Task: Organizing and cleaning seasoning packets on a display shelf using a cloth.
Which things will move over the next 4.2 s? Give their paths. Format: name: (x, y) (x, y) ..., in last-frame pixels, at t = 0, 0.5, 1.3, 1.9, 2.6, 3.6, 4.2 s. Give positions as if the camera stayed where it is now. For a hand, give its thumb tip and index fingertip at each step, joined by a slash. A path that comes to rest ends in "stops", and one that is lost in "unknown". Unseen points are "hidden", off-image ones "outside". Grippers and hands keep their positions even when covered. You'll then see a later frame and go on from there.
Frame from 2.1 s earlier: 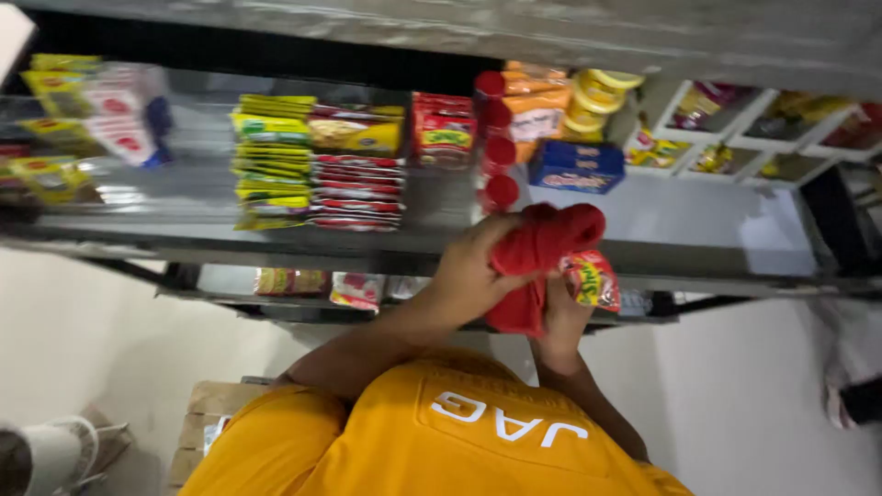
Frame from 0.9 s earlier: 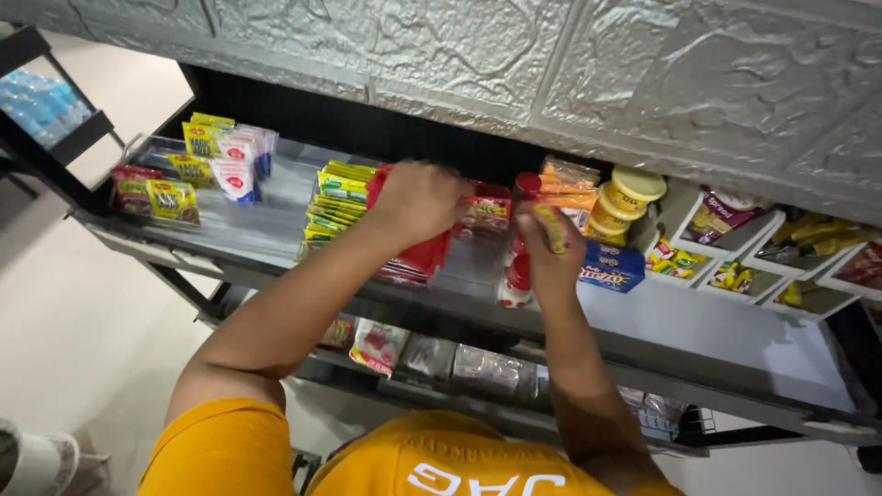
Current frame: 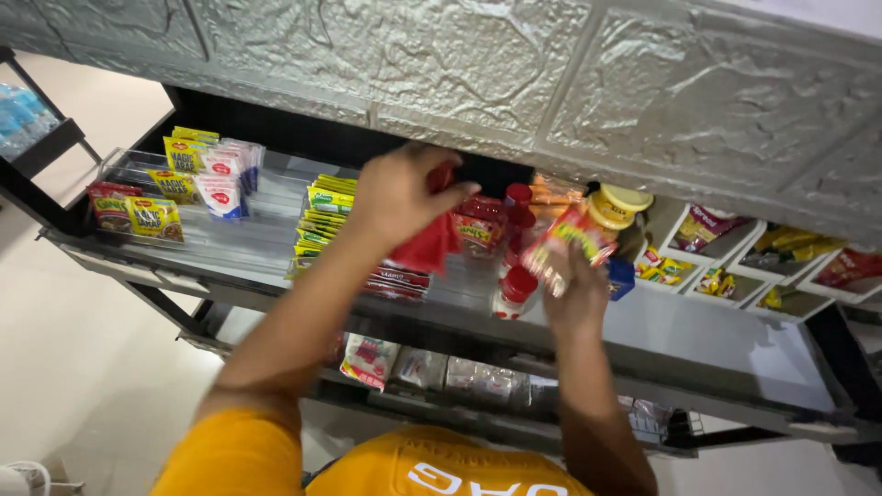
red cloth: (429, 231) (510, 304) (464, 338) (371, 290) stops
red Ginisa seasoning packet: (571, 242) hidden hidden (470, 245) (462, 237) stops
left hand: (467, 194)/(455, 164) (537, 364)/(539, 295) (456, 338)/(447, 304) (378, 280)/(366, 281) (384, 289)/(374, 279) (374, 289)/(365, 285) (373, 290)/(366, 285)
right hand: (577, 247)/(575, 243) (520, 299)/(498, 307) (472, 334)/(477, 329) (492, 240)/(495, 233) (462, 252)/(466, 215) (468, 214)/(509, 181) (464, 238)/(497, 202)

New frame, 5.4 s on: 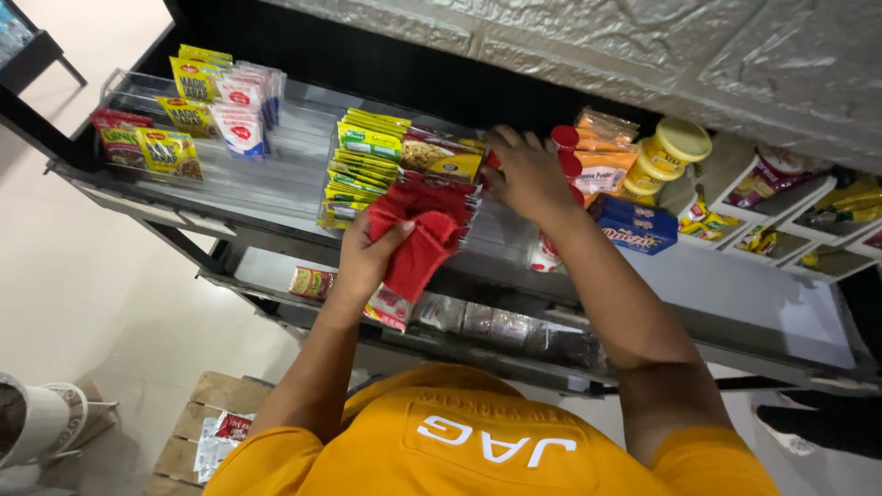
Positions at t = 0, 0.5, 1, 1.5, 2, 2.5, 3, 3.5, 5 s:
red cloth: (420, 234) (303, 246) (357, 253) (354, 254) (289, 248) (293, 248) (282, 264) (188, 309) (390, 304)
red Ginisa seasoning packet: (123, 143) (123, 143) (123, 143) (123, 143) (123, 143) (123, 143) (123, 143) (123, 143) (442, 256)
yellow Magic Sarap packet: (170, 153) (170, 153) (170, 153) (170, 153) (170, 153) (170, 153) (170, 153) (205, 172) (188, 179)
left hand: (417, 229)/(408, 222) (357, 221)/(360, 220) (316, 229)/(340, 241) (318, 230)/(338, 243) (294, 225)/(326, 234) (304, 226)/(322, 220) (285, 242)/(281, 223) (186, 281)/(162, 258) (397, 276)/(397, 268)
right hand: (488, 172)/(485, 139) (481, 159)/(477, 126) (447, 167)/(442, 148) (439, 162)/(432, 130) (413, 238)/(399, 192) (414, 235)/(404, 197) (330, 302)/(314, 226) (234, 184)/(216, 153) (465, 270)/(448, 264)

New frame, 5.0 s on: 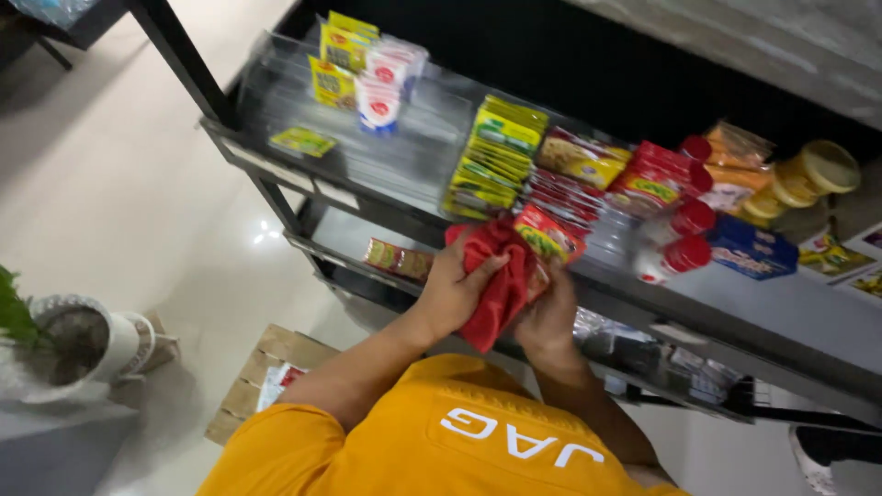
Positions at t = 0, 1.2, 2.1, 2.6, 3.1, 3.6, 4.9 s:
red cloth: (492, 280) (606, 328) (646, 334) (582, 296) (579, 305) (561, 337) (568, 313)
red Ginisa seasoning packet: (547, 241) hidden (724, 338) (636, 336) (537, 323) (566, 328) (654, 167)
red Ginisa seasoning packet: hidden hidden hidden (669, 333) (586, 315) (593, 316) (618, 333)
red Ginisa seasoning packet: hidden hidden hidden (705, 352) (604, 318) (615, 323) (642, 330)
left hand: (507, 253)/(503, 246) (613, 326)/(589, 284) (661, 327)/(649, 302) (606, 262)/(595, 243) (575, 293)/(599, 285) (599, 328)/(597, 301) (650, 165)/(654, 161)
right hand: (553, 259)/(533, 250) (591, 349)/(588, 327) (650, 334)/(656, 332) (666, 351)/(671, 336) (559, 328)/(568, 315) (571, 329)/(584, 315) (609, 327)/(609, 323)

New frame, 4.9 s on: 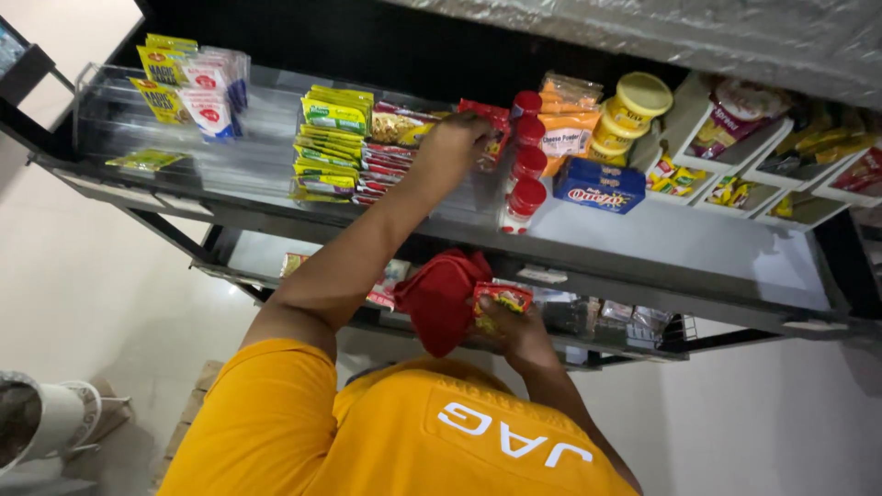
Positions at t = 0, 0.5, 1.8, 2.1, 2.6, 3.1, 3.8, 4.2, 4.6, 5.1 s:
red cloth: (444, 298) (462, 291) (444, 287) (464, 345) (453, 367) (435, 381) (376, 299) (384, 229) (376, 188) (374, 182)
red Ginisa seasoning packet: (491, 145) (461, 157) (461, 157) (461, 157) (461, 157) (461, 157) (461, 157) (461, 157) hidden hidden
red Ginisa seasoning packet: (493, 306) (509, 321) (488, 324) (491, 322) (478, 333) (466, 372) (467, 290) (478, 214) (481, 185) (478, 179)
red Ginisa seasoning packet: (514, 298) (534, 298) (525, 293) (526, 319) (508, 328) (493, 338) (512, 290) (536, 247) (520, 276) (504, 283)
left hand: (485, 143)/(487, 139) (487, 264)/(482, 213) (432, 243)/(458, 248) (491, 367)/(491, 303) (472, 355)/(455, 346) (448, 363)/(441, 340) (399, 267)/(414, 238) (453, 198)/(451, 194) (460, 163)/(458, 173) (460, 167)/(453, 163)
right hand: (482, 302)/(486, 298) (514, 296)/(505, 295) (505, 309)/(508, 293) (499, 324)/(509, 315) (478, 341)/(490, 331) (465, 363)/(472, 338) (475, 301)/(490, 281) (509, 246)/(518, 233) (523, 247)/(515, 252) (513, 264)/(500, 260)

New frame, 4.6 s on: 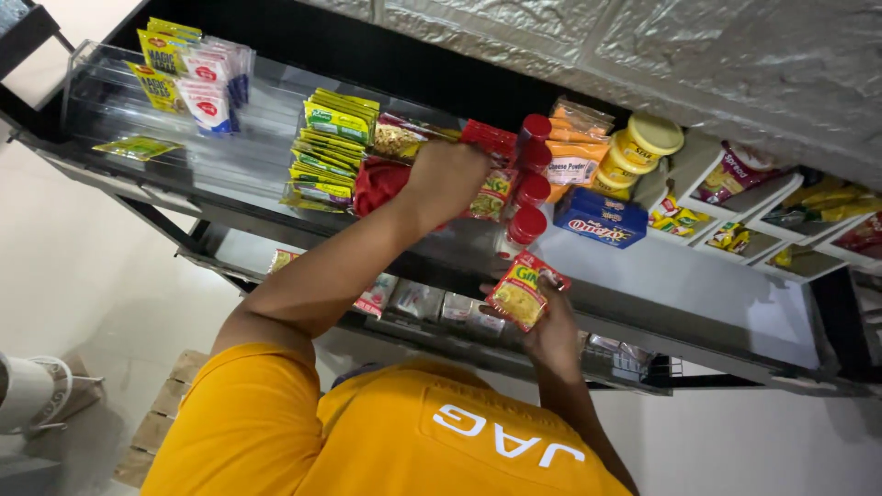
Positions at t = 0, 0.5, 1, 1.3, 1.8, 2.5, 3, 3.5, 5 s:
red cloth: (382, 187) (380, 182) (486, 288) (451, 286) (441, 314) (377, 238) (357, 228) (74, 196) (250, 209)
red Ginisa seasoning packet: (524, 292) (507, 300) (467, 332) (446, 349) (457, 298) (474, 217) (480, 203) (443, 187) (443, 187)
bunch of yellow Magic Sarap packets: (163, 61) (163, 61) (163, 61) (163, 61) (163, 61) (163, 61) (163, 61) (163, 61) (188, 76)
left hand: (471, 169)/(468, 179) (471, 173)/(464, 169) (540, 373)/(546, 295) (489, 309)/(471, 267) (463, 355)/(453, 274) (395, 233)/(380, 211) (366, 239)/(357, 205) (35, 242)/(33, 203) (210, 122)/(150, 15)
right hand: (530, 263)/(520, 267) (518, 281)/(504, 274) (467, 316)/(471, 294) (461, 332)/(454, 333) (460, 322)/(479, 294) (508, 224)/(521, 219) (504, 202)/(510, 183) (424, 247)/(430, 270) (295, 252)/(284, 209)

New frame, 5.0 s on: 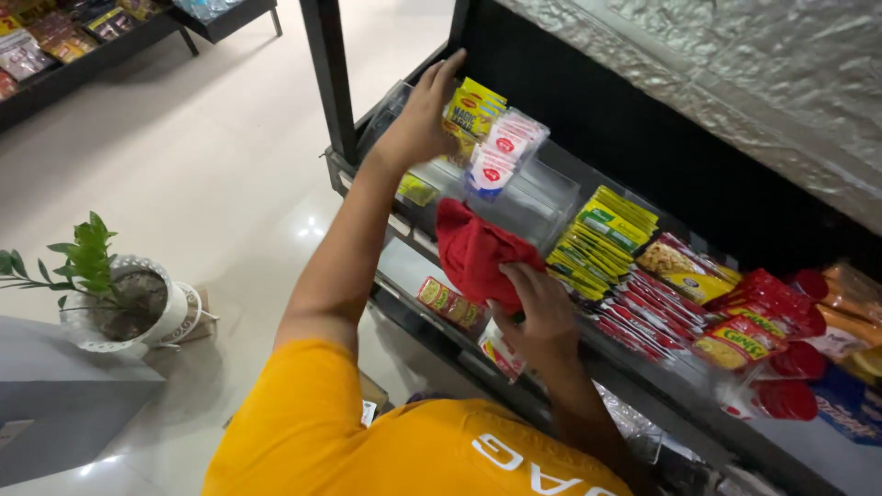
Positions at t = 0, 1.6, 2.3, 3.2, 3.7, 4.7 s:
red cloth: (482, 256) (477, 228) (477, 228) (477, 228) (496, 233) (634, 442)
yellow Magic Sarap packet: (416, 190) (416, 190) hidden (598, 447) hidden hidden
bunch of yellow Magic Sarap packets: (470, 116) (473, 312) (618, 352) (569, 471) (556, 430) (649, 460)
left hand: (450, 150)/(462, 54) (478, 310)/(467, 282) unknown
right hand: (493, 304)/(504, 264) (479, 296)/(466, 273) (648, 351)/(610, 311) (578, 439)/(560, 422) (571, 428)/(550, 402) (616, 445)/(633, 424)

